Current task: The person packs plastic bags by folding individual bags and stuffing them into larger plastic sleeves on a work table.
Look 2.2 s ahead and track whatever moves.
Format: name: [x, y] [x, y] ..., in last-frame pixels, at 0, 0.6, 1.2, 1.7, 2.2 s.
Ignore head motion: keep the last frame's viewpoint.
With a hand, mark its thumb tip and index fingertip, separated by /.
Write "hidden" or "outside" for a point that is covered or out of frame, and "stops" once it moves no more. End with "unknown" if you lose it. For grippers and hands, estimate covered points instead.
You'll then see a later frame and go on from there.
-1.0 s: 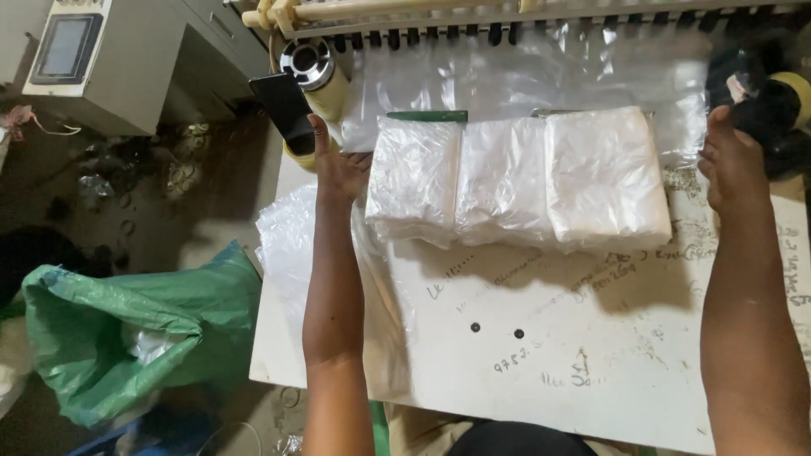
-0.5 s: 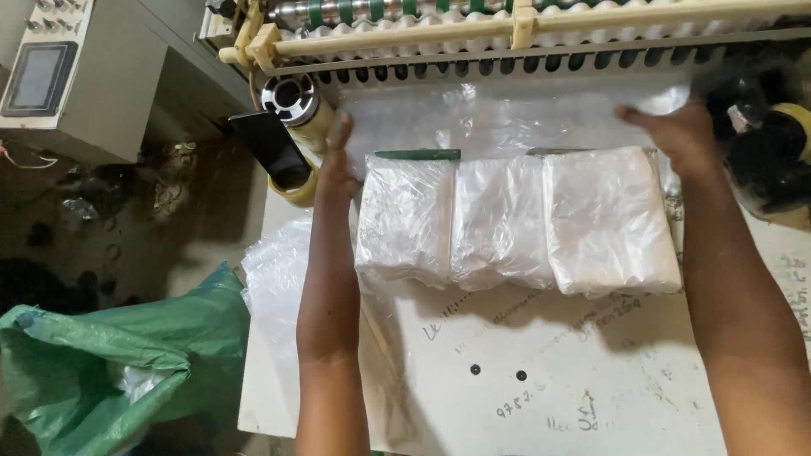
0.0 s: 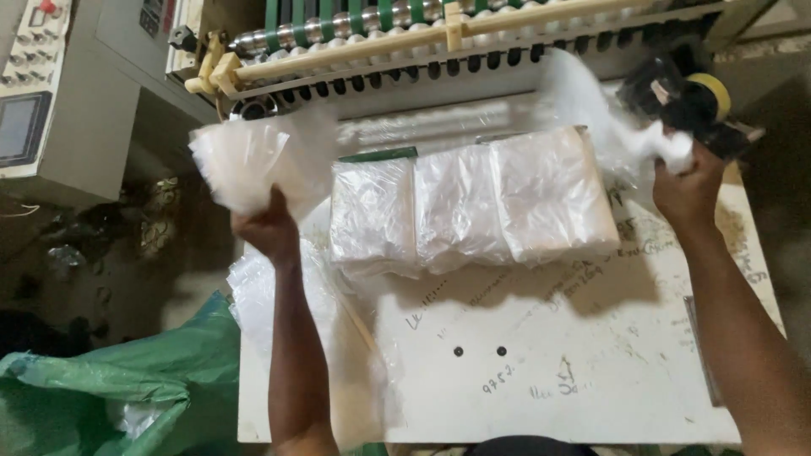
stack of clear plastic bags: [264, 158] [484, 406] [513, 318] [504, 349] [486, 358]
stack of clear plastic bags: [608, 120] [661, 304] stops
left hand: [279, 184]/[263, 183] [448, 403]/[448, 375] [498, 371]/[482, 352] [468, 388]/[467, 380] [462, 389]/[434, 365]
right hand: [651, 152]/[652, 140] [557, 401]/[517, 343] [524, 335]/[519, 302] [540, 399]/[555, 379] [501, 383]/[495, 355]

